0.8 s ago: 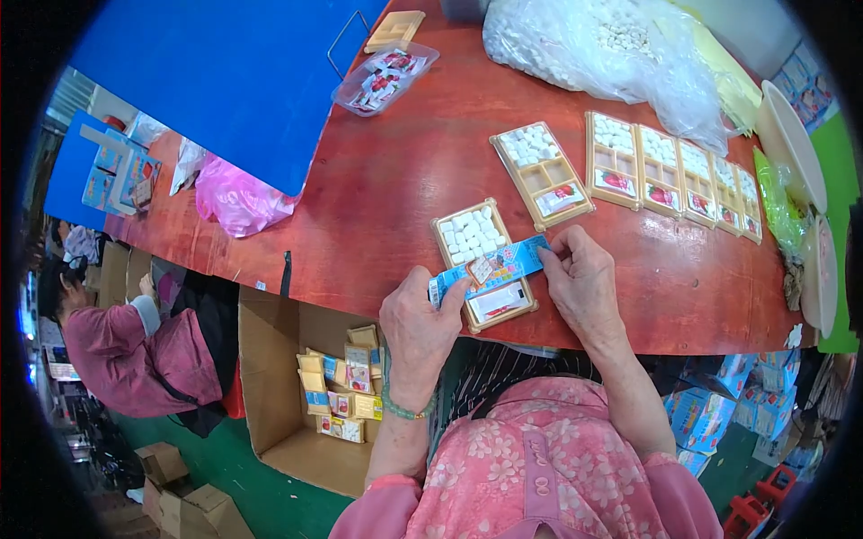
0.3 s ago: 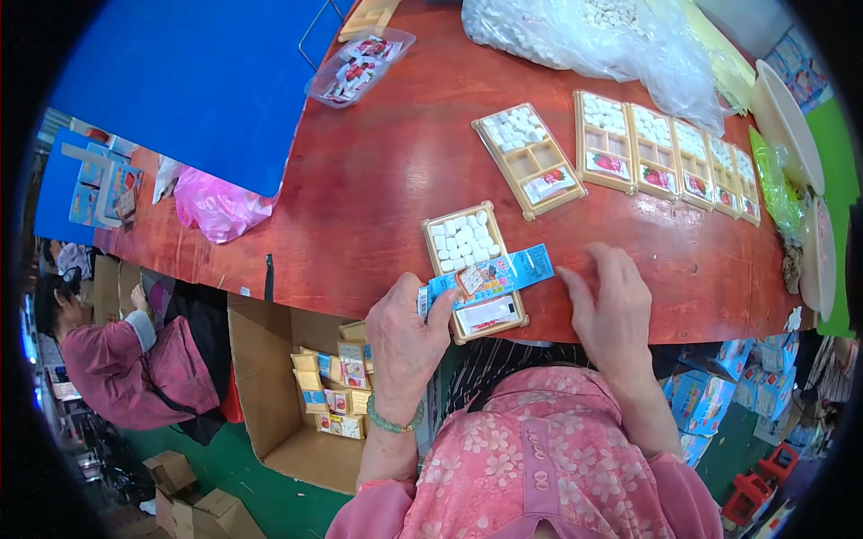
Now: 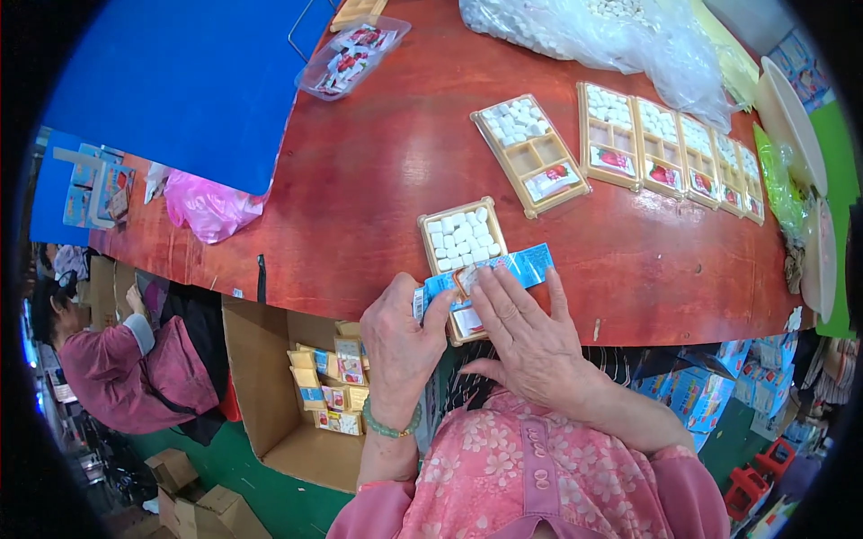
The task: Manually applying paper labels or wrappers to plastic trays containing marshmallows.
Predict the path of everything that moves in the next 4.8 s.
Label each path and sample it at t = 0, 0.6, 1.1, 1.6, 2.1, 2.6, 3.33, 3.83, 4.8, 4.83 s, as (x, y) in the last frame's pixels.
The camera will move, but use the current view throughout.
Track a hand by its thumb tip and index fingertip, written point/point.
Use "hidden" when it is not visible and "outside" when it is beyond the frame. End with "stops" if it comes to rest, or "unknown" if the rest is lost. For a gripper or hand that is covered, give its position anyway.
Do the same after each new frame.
yellow plastic marshmallow tray: (471, 269) (466, 324) (454, 342) (453, 367) (482, 372) (493, 423) (526, 335) (471, 413) (521, 458) (521, 453)
blue paper label strip: (484, 276) (479, 327) (462, 345) (465, 386) (471, 401) (482, 389) (497, 372) (456, 382) (513, 432) (512, 429)
left hand: (446, 294)/(418, 305) (451, 361)/(437, 364) (449, 366)/(425, 354) (462, 394)/(428, 393) (447, 394)/(441, 389) (481, 430)/(480, 419) (426, 387)/(404, 366) (460, 397)/(451, 380) (507, 433)/(506, 415) (508, 430)/(507, 410)
right hand: (477, 366)/(479, 295) (498, 367)/(479, 345) (494, 392)/(471, 364) (499, 373)/(489, 341) (520, 370)/(503, 348) (521, 424)/(508, 409) (549, 348)/(537, 307) (500, 397)/(496, 384) (539, 442)/(537, 429) (541, 440)/(538, 425)

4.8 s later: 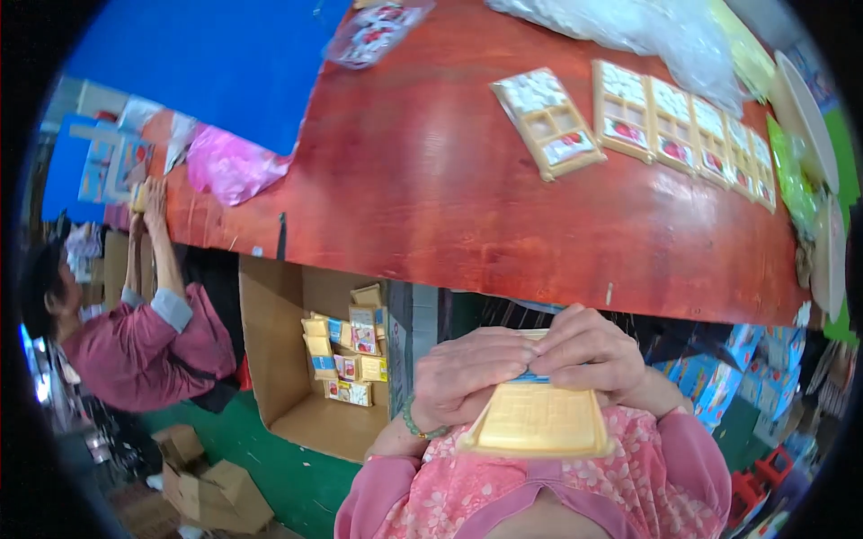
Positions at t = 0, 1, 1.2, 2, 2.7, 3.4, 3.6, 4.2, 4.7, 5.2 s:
yellow plastic marshmallow tray: (537, 402) (320, 346) (345, 369) (320, 353) stops
blue paper label strip: (529, 377) (329, 354) (350, 373) (322, 359) stops
yellow plastic marshmallow tray: (549, 121) (549, 121) (543, 122) (572, 225) (574, 226) (575, 217) (573, 217) (579, 224) stops
left hand: (521, 388)/(523, 365) (322, 359)/(323, 353) (330, 375)/(323, 373) (505, 318)/(509, 306) (532, 199)/(534, 177) (530, 189)/(535, 174) (532, 191)/(536, 175) (550, 201)/(567, 177) (562, 207)/(579, 184) (480, 315)/(482, 315)
right hand: (554, 400)/(553, 381) (534, 212)/(543, 140) (522, 181)/(537, 117) (568, 292)/(569, 244) (557, 295)/(560, 237) (567, 275)/(565, 226) (570, 267)/(570, 220) (564, 280)/(572, 221) (575, 290)/(581, 238) (571, 293)/(590, 240)

